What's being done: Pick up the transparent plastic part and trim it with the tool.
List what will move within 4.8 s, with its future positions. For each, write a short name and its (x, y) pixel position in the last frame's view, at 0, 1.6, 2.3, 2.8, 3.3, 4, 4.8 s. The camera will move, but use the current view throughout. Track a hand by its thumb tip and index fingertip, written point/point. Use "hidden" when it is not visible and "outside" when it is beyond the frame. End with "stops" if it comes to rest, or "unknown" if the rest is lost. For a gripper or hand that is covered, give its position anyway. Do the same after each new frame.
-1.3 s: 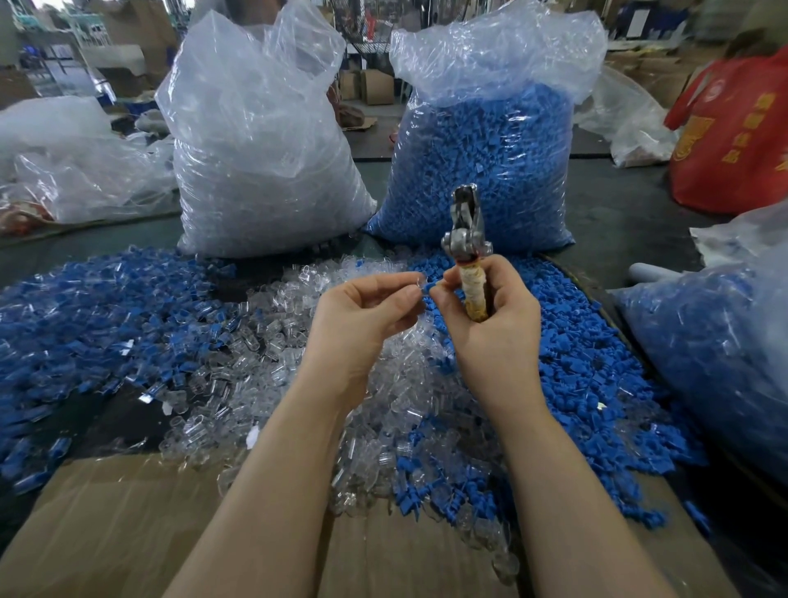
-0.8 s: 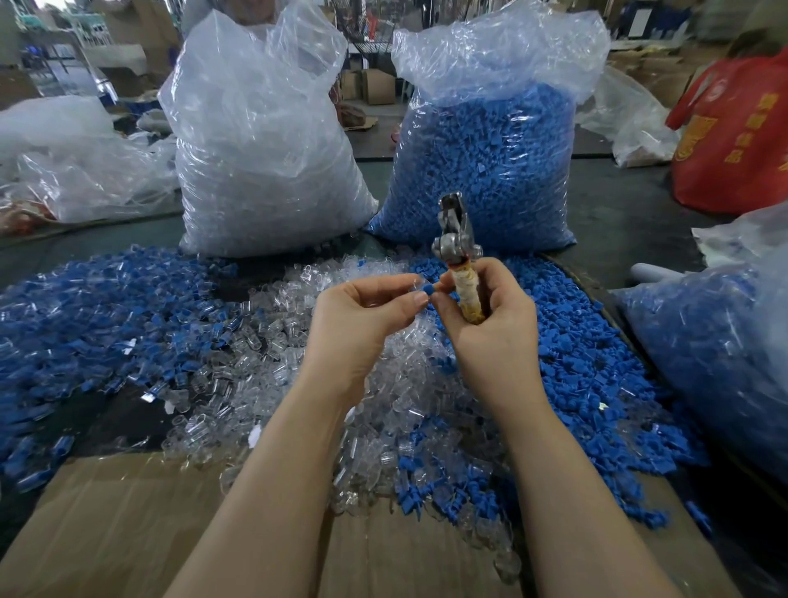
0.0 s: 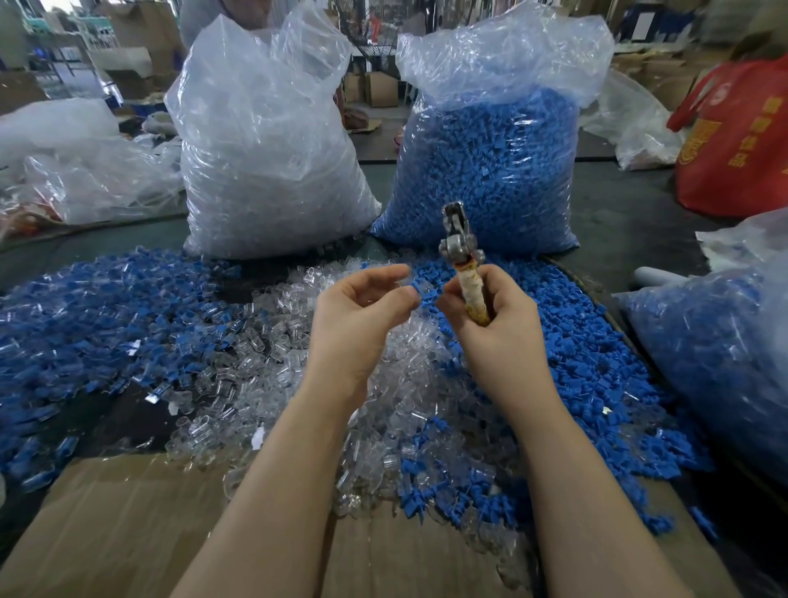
metal cutting pliers with taped handle: (465, 263) (429, 311) (494, 315) (487, 325) (470, 325) (467, 329) (477, 269)
small transparent plastic part with blue insert: hidden hidden hidden hidden (388, 341) (401, 302) (406, 293)
left hand: (415, 294)/(411, 274) (399, 290)/(396, 262) (204, 313)/(214, 299) (384, 335)/(381, 308) (399, 349)/(388, 332) (410, 308)/(404, 294) (414, 308)/(407, 283)
right hand: (440, 295)/(449, 300) (443, 351)/(440, 340) (512, 339)/(525, 323) (509, 346)/(513, 334) (495, 345)/(496, 339) (492, 348)/(498, 349) (445, 301)/(453, 294)

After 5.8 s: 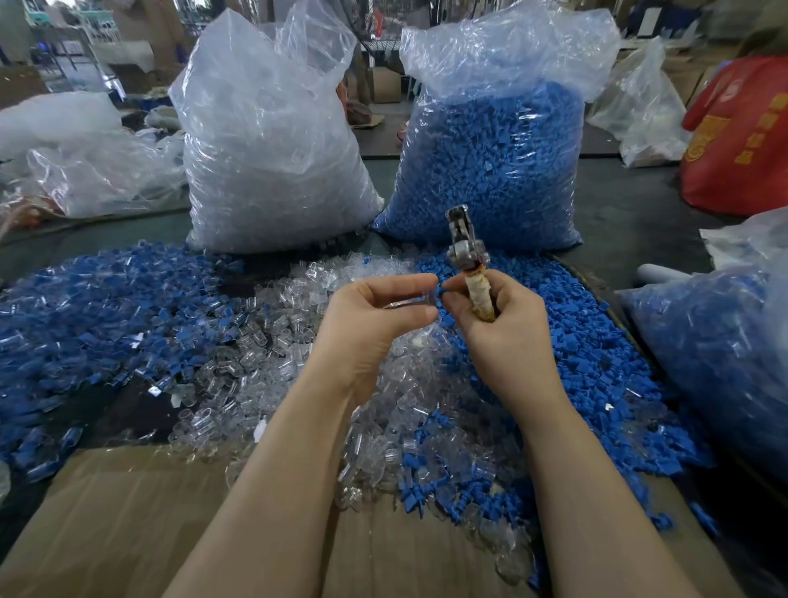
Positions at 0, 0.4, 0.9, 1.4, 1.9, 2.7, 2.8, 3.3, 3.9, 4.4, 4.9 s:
metal cutting pliers with taped handle: (473, 269) (472, 269) (471, 266) (464, 271) (469, 277) (455, 281) (458, 278) (451, 302) (445, 311) (445, 313) (457, 301)
small transparent plastic part with blue insert: (430, 297) (430, 291) (430, 288) (431, 293) (418, 284) (426, 296) (427, 293) (402, 273) (408, 281) (409, 284) (358, 265)
left hand: (436, 318)/(436, 282) (428, 309)/(432, 282) (428, 299)/(428, 283) (436, 307)/(429, 285) (424, 296)/(417, 276) (428, 310)/(426, 294) (428, 309)/(426, 292) (408, 287)/(393, 263) (411, 294)/(397, 260) (412, 297)/(398, 262) (359, 273)/(361, 271)
right hand: (443, 290)/(446, 295) (437, 290)/(443, 291) (439, 289)/(445, 296) (440, 298)/(442, 304) (448, 296)/(448, 306) (434, 303)/(438, 307) (435, 299)/(438, 306) (436, 326)/(442, 329) (441, 338)/(440, 332) (457, 344)/(446, 341) (467, 329)/(472, 327)

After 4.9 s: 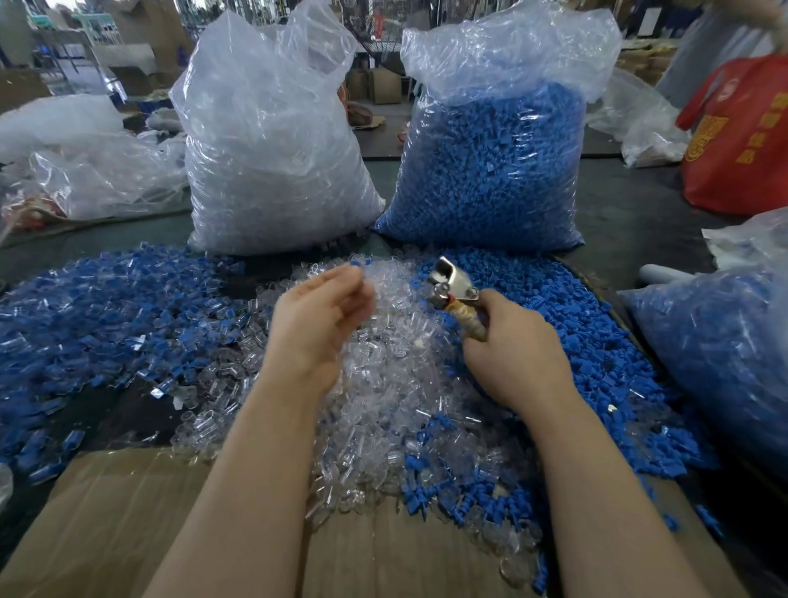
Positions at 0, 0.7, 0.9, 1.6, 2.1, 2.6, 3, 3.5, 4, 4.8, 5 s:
metal cutting pliers with taped handle: (459, 302) (492, 322) (492, 324) (471, 326) (474, 327) (478, 306) (483, 271) (477, 272) (466, 274) (467, 282) (461, 282)
small transparent plastic part with blue insert: hidden hidden hidden (390, 305) (397, 291) (405, 292) (423, 296) (424, 292) (428, 290) (414, 283) (414, 283)
left hand: (361, 275)/(363, 272) (328, 291)/(328, 281) (390, 345)/(389, 332) (397, 314)/(383, 301) (398, 301)/(394, 292) (407, 307)/(400, 292) (430, 306)/(422, 293) (430, 311)/(425, 287) (433, 308)/(430, 284) (420, 301)/(414, 279) (420, 301)/(414, 280)
right hand: (469, 330)/(474, 328) (505, 349)/(520, 340) (506, 351)/(520, 344) (487, 345)/(497, 350) (495, 349)/(504, 354) (491, 325)/(503, 333) (450, 292)/(453, 290) (441, 285)/(452, 292) (437, 287)/(445, 296) (446, 296)/(449, 304) (441, 302)/(443, 304)

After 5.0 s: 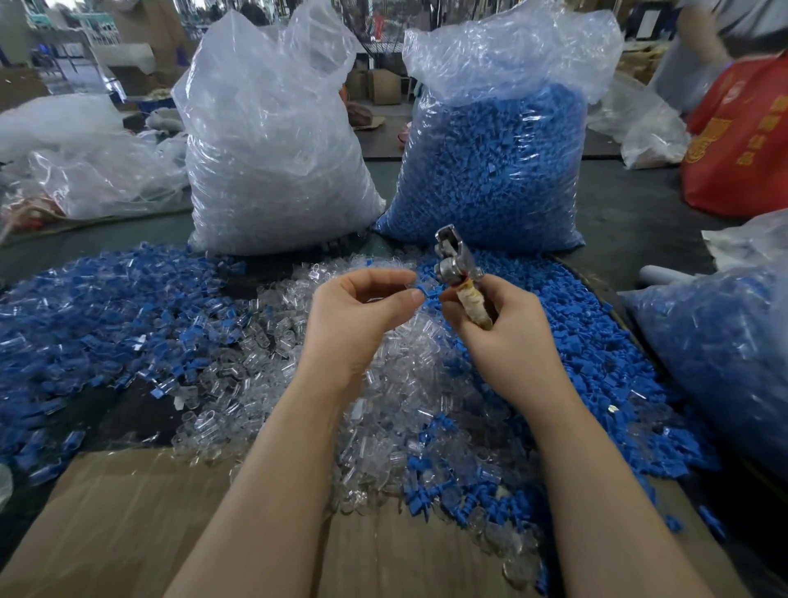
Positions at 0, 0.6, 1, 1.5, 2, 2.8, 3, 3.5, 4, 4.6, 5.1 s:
metal cutting pliers with taped handle: (463, 282) (448, 310) (450, 312) (449, 313) (480, 321) (485, 327) (489, 315) (493, 299) (493, 286) (485, 279) (482, 275)
small transparent plastic part with blue insert: (416, 284) (412, 283) (413, 284) (411, 280) (266, 277) hidden hidden hidden hidden hidden hidden
small transparent plastic part with blue insert: hidden hidden hidden hidden hidden hidden hidden hidden hidden (394, 310) (431, 294)
left hand: (423, 301)/(416, 281) (415, 301)/(404, 278) (412, 300)/(404, 277) (412, 300)/(406, 268) (259, 271)/(268, 273) (370, 340)/(375, 326) (371, 340)/(376, 337) (386, 349)/(384, 337) (401, 356)/(393, 351) (405, 313)/(397, 304) (436, 309)/(429, 292)
right hand: (443, 303)/(445, 304) (438, 339)/(439, 327) (448, 343)/(441, 329) (462, 340)/(447, 333) (491, 338)/(503, 341) (498, 343)/(511, 346) (499, 328)/(512, 335) (496, 314)/(504, 320) (484, 304)/(492, 302) (457, 295)/(461, 296) (445, 294)/(449, 292)

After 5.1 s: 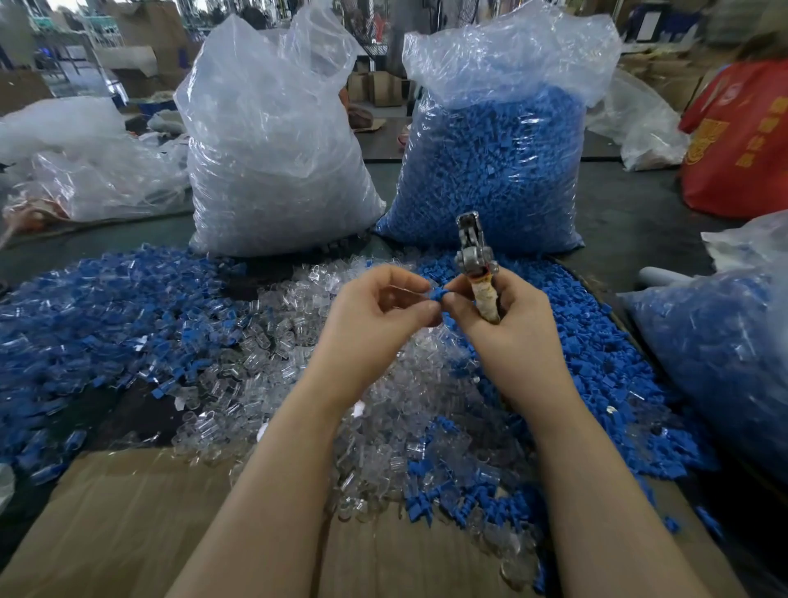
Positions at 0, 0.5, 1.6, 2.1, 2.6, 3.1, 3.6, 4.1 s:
metal cutting pliers with taped handle: (480, 276) (489, 272) (472, 277) (470, 280) (463, 296) (452, 311) stops
small transparent plastic part with blue insert: (430, 295) (428, 298) (433, 289) (434, 288) (412, 270) (412, 274) stops
left hand: (434, 310)/(427, 293) (437, 311)/(419, 273) (436, 300)/(433, 285) (437, 300)/(433, 282) (420, 288)/(405, 264) (413, 288)/(404, 262) (417, 288)/(408, 262) (413, 288)/(404, 252)
right hand: (443, 295)/(447, 293) (444, 287)/(455, 291) (443, 289)/(449, 294) (441, 294)/(448, 297) (444, 315)/(447, 315) (436, 330)/(443, 327) (455, 335)/(449, 333) (449, 340)/(438, 319)

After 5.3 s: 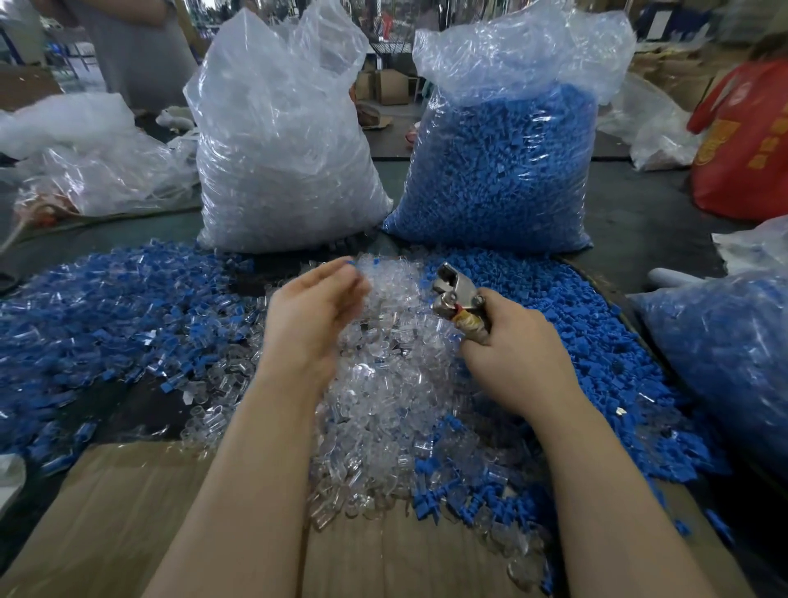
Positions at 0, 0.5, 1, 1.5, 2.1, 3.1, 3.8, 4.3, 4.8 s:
metal cutting pliers with taped handle: (462, 309) (473, 312) (456, 316) (476, 293) (486, 317) (484, 317) (479, 306) (484, 313) (493, 268)
small transparent plastic part: hidden hidden hidden hidden hidden hidden hidden (404, 340) (423, 306)
left hand: (353, 272)/(351, 263) (197, 291)/(225, 290) (458, 300)/(449, 311) (424, 295)/(404, 295) (420, 345)/(423, 311) (413, 344)/(418, 321) (402, 338)/(407, 325) (403, 340)/(407, 327) (434, 316)/(418, 304)
right hand: (468, 338)/(473, 333) (476, 332)/(487, 335) (458, 334)/(463, 316) (496, 327)/(510, 310) (508, 342)/(520, 337) (502, 341)/(519, 339) (501, 332)/(510, 334) (503, 334)/(517, 338) (476, 303)/(485, 312)

